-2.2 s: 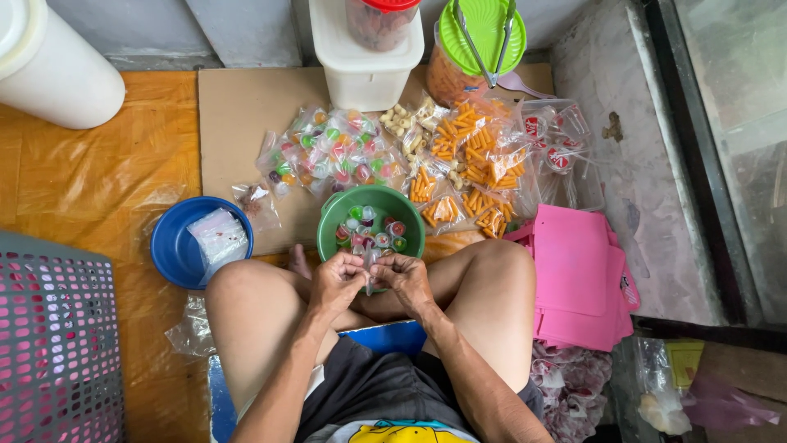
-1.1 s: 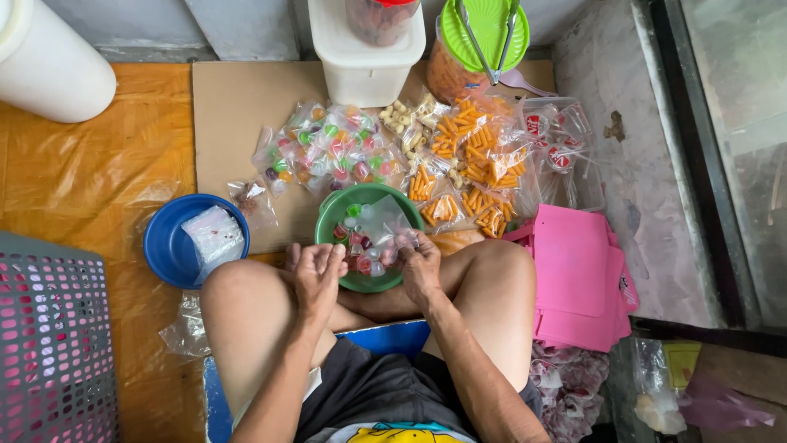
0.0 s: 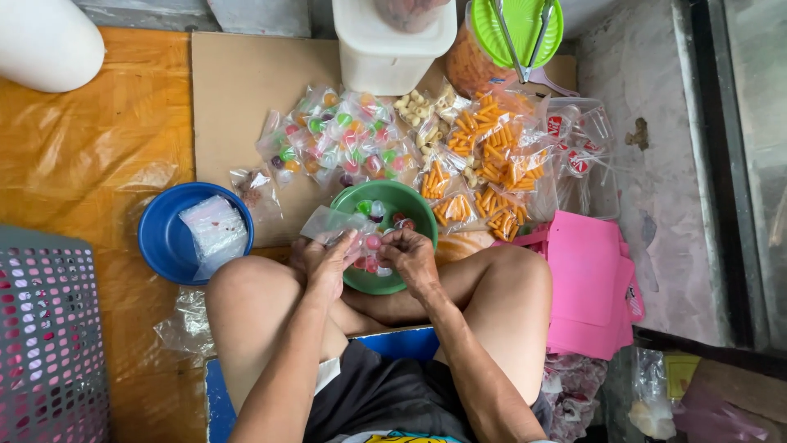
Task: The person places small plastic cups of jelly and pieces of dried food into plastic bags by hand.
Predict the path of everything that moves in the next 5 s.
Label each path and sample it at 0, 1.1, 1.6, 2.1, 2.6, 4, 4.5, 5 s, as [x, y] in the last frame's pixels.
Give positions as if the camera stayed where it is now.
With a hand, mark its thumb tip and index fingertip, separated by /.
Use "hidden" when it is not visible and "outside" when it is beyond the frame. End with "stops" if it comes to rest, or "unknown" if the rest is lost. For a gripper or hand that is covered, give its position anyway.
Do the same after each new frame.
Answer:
clear plastic bag: [338, 231] [334, 221] [335, 220] [340, 216] [347, 229] [375, 250] [353, 231] [348, 229]
red jelly cup: [373, 242] [344, 227] [345, 223] [344, 215] [351, 228] [370, 238] [333, 223] [329, 222]
left hand: [356, 228]/[343, 231] [355, 226]/[343, 221] [356, 225]/[347, 225] [365, 228]/[358, 222] [380, 249]/[367, 229] [362, 246]/[354, 240] [361, 238]/[337, 227] [359, 236]/[335, 224]
right hand: [380, 249]/[383, 243] [367, 239]/[379, 223] [365, 241]/[375, 227] [365, 236]/[374, 225] [375, 246]/[373, 238] [397, 273]/[391, 287] [412, 224]/[406, 223] [402, 234]/[401, 230]

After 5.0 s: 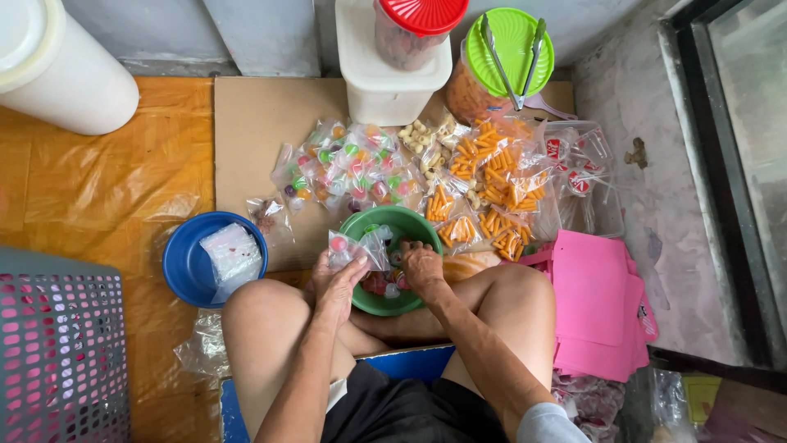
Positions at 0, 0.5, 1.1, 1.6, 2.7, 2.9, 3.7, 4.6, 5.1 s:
clear plastic bag: [357, 250] [355, 253] [376, 264] [375, 265] [375, 264] [366, 261] [346, 253] [369, 259] [371, 260]
red jelly cup: [338, 244] [339, 248] [364, 257] [358, 255] [358, 251] [343, 250] [326, 247] [353, 248] [354, 253]
green jelly cup: hidden hidden [402, 273] [394, 267] [374, 259] [358, 254] [343, 248] [369, 255] [372, 258]
left hand: [367, 257]/[344, 246] [362, 256]/[344, 251] [380, 270]/[368, 259] [382, 270]/[364, 258] [384, 272]/[363, 257] [370, 263]/[349, 254] [355, 250]/[332, 249] [382, 269]/[358, 254] [368, 258]/[356, 255]
right hand: [411, 256]/[409, 252] [402, 261]/[410, 258] [399, 280]/[408, 271] [400, 277]/[405, 271] [396, 284]/[387, 288] [410, 260]/[401, 253] [384, 269]/[387, 263] [389, 274]/[391, 273] [378, 276]/[384, 275]

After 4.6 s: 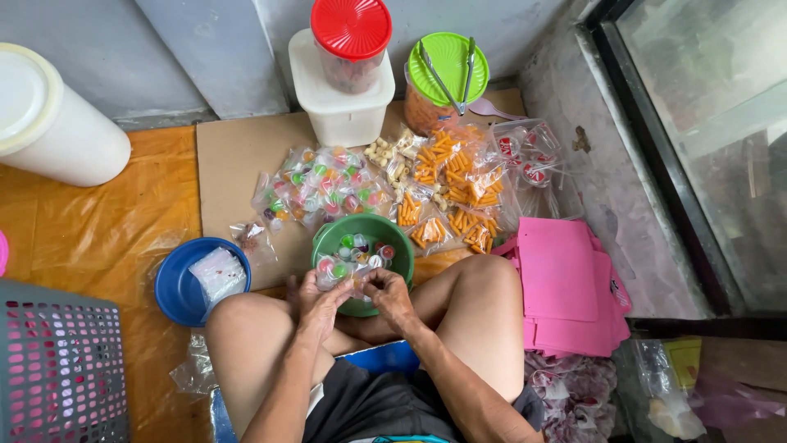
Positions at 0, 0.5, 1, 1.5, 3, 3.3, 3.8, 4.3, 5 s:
clear plastic bag: [341, 273] [341, 272] [346, 276] [368, 298] [370, 296] [364, 300] [364, 299] [369, 299] [370, 301]
red jelly cup: [325, 265] [325, 269] [324, 276] [359, 316] hidden hidden hidden [359, 316] hidden
green jelly cup: [341, 269] [343, 271] [341, 274] [360, 305] hidden hidden hidden [363, 305] hidden
orange jelly cup: [359, 284] [355, 285] [351, 286] [370, 300] [374, 302] [375, 301] [375, 300] [376, 300] [375, 306]
left hand: [353, 280]/[331, 270] [338, 271]/[328, 271] [344, 281]/[329, 277] [357, 287]/[361, 288] [353, 290]/[339, 277] [359, 295]/[348, 284] [359, 293]/[351, 286] [352, 285]/[343, 280] [364, 293]/[349, 276]
right hand: [361, 285]/[362, 284] [349, 287]/[355, 286] [365, 286]/[363, 287] [376, 283]/[380, 276] [381, 284]/[392, 276] [371, 298]/[379, 281] [369, 299]/[376, 285] [388, 280]/[395, 273] [373, 289]/[381, 278]

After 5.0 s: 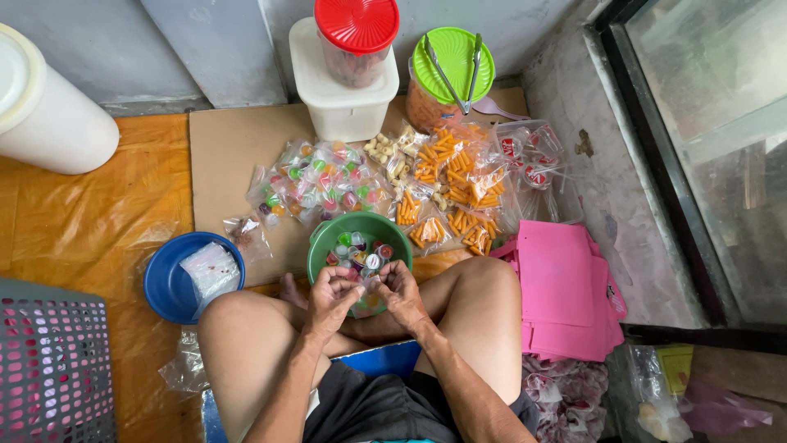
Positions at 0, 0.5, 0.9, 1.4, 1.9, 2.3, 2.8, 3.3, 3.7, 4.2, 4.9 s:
clear plastic bag: [368, 297] [365, 296] [366, 295] [367, 296] [407, 265] [363, 294] [356, 308] [311, 219] [323, 198] hidden hidden
green jelly cup: hidden hidden hidden hidden [396, 268] [374, 284] [346, 307] [308, 227] hidden hidden hidden
orange jelly cup: [373, 302] [370, 302] [369, 301] [369, 303] [410, 274] [366, 299] [359, 308] [308, 213] hidden hidden hidden
left hand: [362, 289]/[347, 271] [361, 291]/[347, 276] [362, 291]/[347, 281] [362, 290]/[349, 276] [339, 276]/[329, 265] [354, 281]/[355, 282] [350, 277]/[352, 289] [283, 222]/[281, 220] [306, 255]/[297, 259] [329, 263]/[326, 276] [318, 260]/[311, 257]
right hand: [371, 284]/[379, 274] [368, 289]/[377, 275] [377, 284]/[385, 273] [375, 284]/[384, 274] [424, 256]/[431, 254] [368, 281]/[378, 272] [373, 284]/[383, 273] [406, 262]/[412, 260] [400, 267]/[406, 264] [496, 305]/[492, 302] [467, 296]/[467, 284]

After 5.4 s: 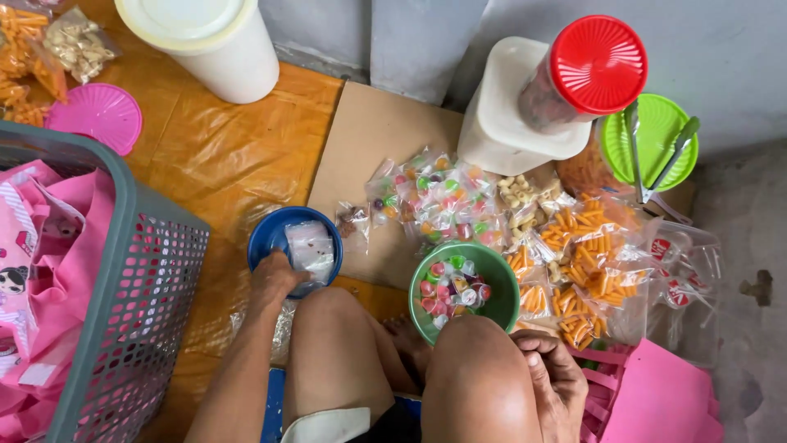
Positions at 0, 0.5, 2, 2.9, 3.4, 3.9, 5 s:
clear plastic bag: hidden hidden [367, 255] [236, 318] [153, 375] [175, 364] [536, 264]
left hand: [308, 279]/[285, 268] [301, 269]/[273, 250] [361, 262]/[364, 263] [262, 324]/[250, 321] [165, 349]/[157, 393] [186, 339]/[180, 361] [535, 266]/[539, 252]
right hand: [529, 355]/[518, 350] [501, 340]/[491, 338] [398, 281]/[401, 247] [299, 332]/[294, 319] [218, 365]/[190, 337] [216, 367]/[182, 271] [537, 259]/[543, 262]

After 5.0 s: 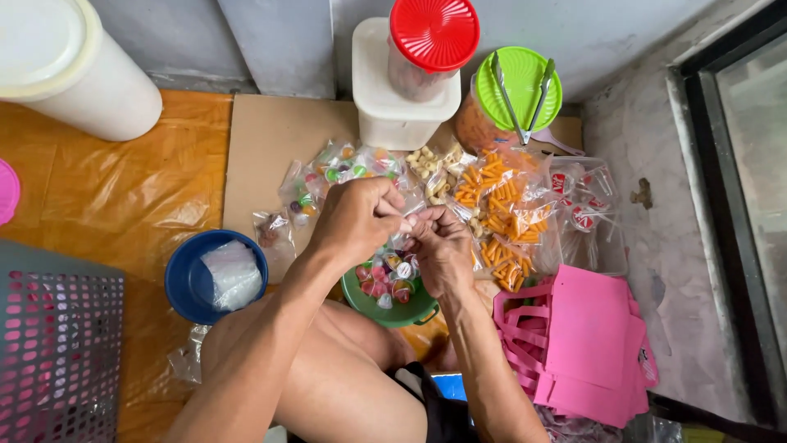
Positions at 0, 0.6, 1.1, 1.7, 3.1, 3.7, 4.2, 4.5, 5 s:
clear plastic bag: [407, 221] [417, 221] [360, 177] [361, 175] [363, 168] [362, 163] [381, 166] [383, 164] [399, 168]
orange jelly cup: hidden hidden hidden hidden [392, 167] [388, 167] [403, 170] [396, 162] [397, 152]
green jelly cup: hidden hidden hidden hidden hidden [411, 221] [430, 181] [405, 178] [400, 172]
left hand: [401, 223]/[402, 210] [417, 189]/[409, 222] [381, 177]/[375, 176] [394, 174]/[390, 174] [406, 164]/[388, 163] [406, 167]/[402, 169] [423, 179]/[406, 170] [430, 173]/[401, 152] [389, 141]/[397, 143]
right hand: [410, 216]/[419, 217] [426, 203]/[422, 208] [389, 232]/[390, 234] [383, 279]/[392, 262] [390, 237]/[395, 235] [408, 226]/[408, 212] [424, 190]/[444, 183] [410, 186]/[415, 175] [413, 189]/[416, 181]

